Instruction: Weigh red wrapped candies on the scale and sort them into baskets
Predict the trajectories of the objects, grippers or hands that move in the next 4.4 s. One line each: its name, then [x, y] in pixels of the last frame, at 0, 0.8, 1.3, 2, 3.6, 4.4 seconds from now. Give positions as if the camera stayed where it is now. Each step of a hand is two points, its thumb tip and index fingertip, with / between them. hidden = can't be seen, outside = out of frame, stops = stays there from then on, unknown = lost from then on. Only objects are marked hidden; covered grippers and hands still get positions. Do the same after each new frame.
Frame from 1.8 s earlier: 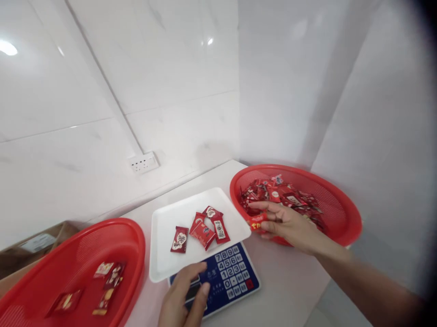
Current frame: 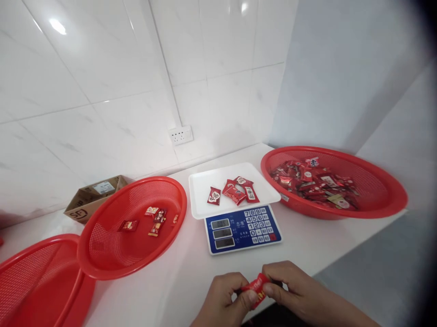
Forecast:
red plastic mesh basket: [133, 227] [133, 227] [133, 227] [133, 227] [126, 310] [112, 323]
bright red candy with yellow lettering: [256, 289] [226, 273] [259, 213] [240, 189] stops
left hand: [254, 289]/[252, 305] [216, 270]/[222, 286] [220, 237]/[221, 245] [198, 234]/[198, 236] [61, 319]/[57, 302] [101, 281]/[116, 254]
right hand: [258, 285]/[273, 301] [221, 277]/[216, 265] [256, 211]/[251, 206] [274, 200]/[268, 199] [286, 220]/[279, 218] [290, 224]/[284, 222]

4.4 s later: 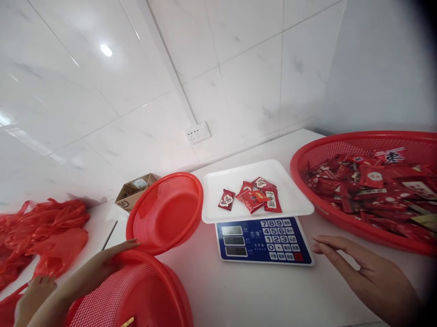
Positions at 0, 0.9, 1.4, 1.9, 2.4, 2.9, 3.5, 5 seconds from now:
red plastic mesh basket: [130, 298] [102, 260] [87, 254] stops
dark red candy with white emblem: [227, 200] [227, 200] [226, 200] [229, 181] hidden hidden [186, 210] [186, 210]
large red candy packet: [249, 202] [249, 202] [249, 202] [249, 202] [251, 201] [224, 194] [180, 219] [180, 219]
dark red candy with white emblem: [261, 183] [261, 183] [261, 183] [261, 183] [261, 183] [261, 183] [261, 183] [248, 190]
left hand: [125, 264]/[138, 244] [110, 229]/[123, 222] [227, 205]/[226, 191] [222, 191]/[233, 175] [261, 216]/[259, 187] [223, 199]/[228, 179] [236, 205]/[236, 183] [249, 195]/[245, 191]
right hand: [319, 248]/[312, 242] [281, 213]/[276, 205] [264, 199]/[255, 192] [283, 212]/[275, 206] [287, 213]/[276, 208] [278, 204]/[267, 197] [266, 201]/[249, 188] [265, 195]/[260, 194]

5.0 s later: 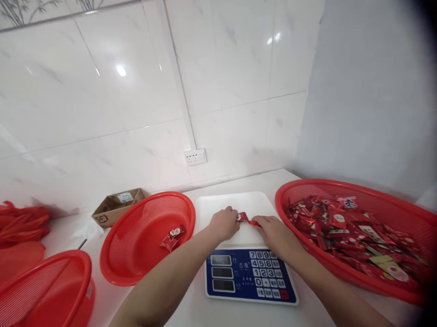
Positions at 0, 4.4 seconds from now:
dark red candy with white emblem: [239, 218] [168, 214]
right hand: [255, 224]/[250, 223] [337, 212]/[327, 205]

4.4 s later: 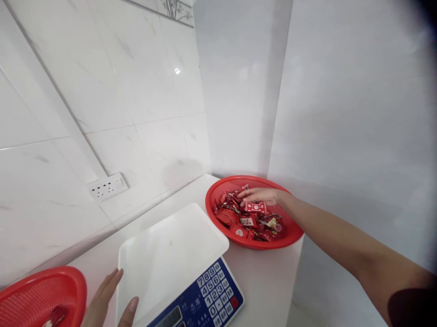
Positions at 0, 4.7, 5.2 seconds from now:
red candy with white cartoon print: hidden [193, 284] [151, 257]
right hand: [244, 202]/[238, 198] [198, 282]/[190, 271] [247, 238]/[235, 218]

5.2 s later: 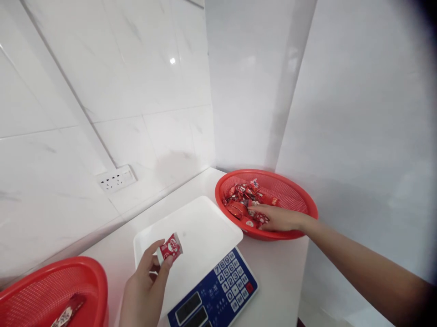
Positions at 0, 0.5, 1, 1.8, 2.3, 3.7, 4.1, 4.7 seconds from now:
small orange-red candy: hidden hidden [189, 249] [172, 254] [161, 270] [175, 267] stops
red candy with white dots: hidden [267, 190] [200, 232] [202, 232] [202, 244] [190, 241] stops
pinkish red candy with white label: hidden hidden hidden hidden hidden hidden [248, 189] [177, 256]
left hand: [172, 255]/[165, 245] [163, 253]/[154, 238] [192, 253]/[187, 237] [163, 254]/[163, 243] [154, 264]/[159, 248] [168, 254]/[165, 240] [173, 256]/[172, 241] [166, 251]/[173, 252]
right hand: [261, 229]/[247, 211] [264, 198]/[255, 184] [196, 239]/[190, 216] [195, 237]/[194, 219] [198, 238]/[194, 220] [271, 211]/[263, 207] [250, 198]/[243, 193] [189, 275]/[176, 265]

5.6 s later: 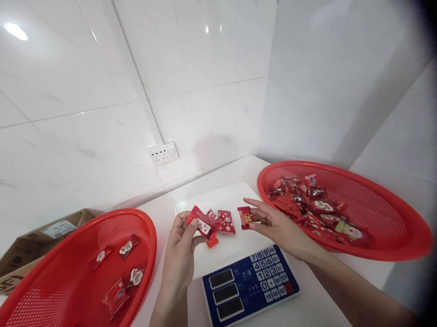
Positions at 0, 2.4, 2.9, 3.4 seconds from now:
pinkish red candy with white label: [203, 223] [233, 242] stops
left hand: [195, 217]/[195, 217] [215, 282]/[215, 273] [222, 302]/[214, 290] [213, 305]/[207, 290]

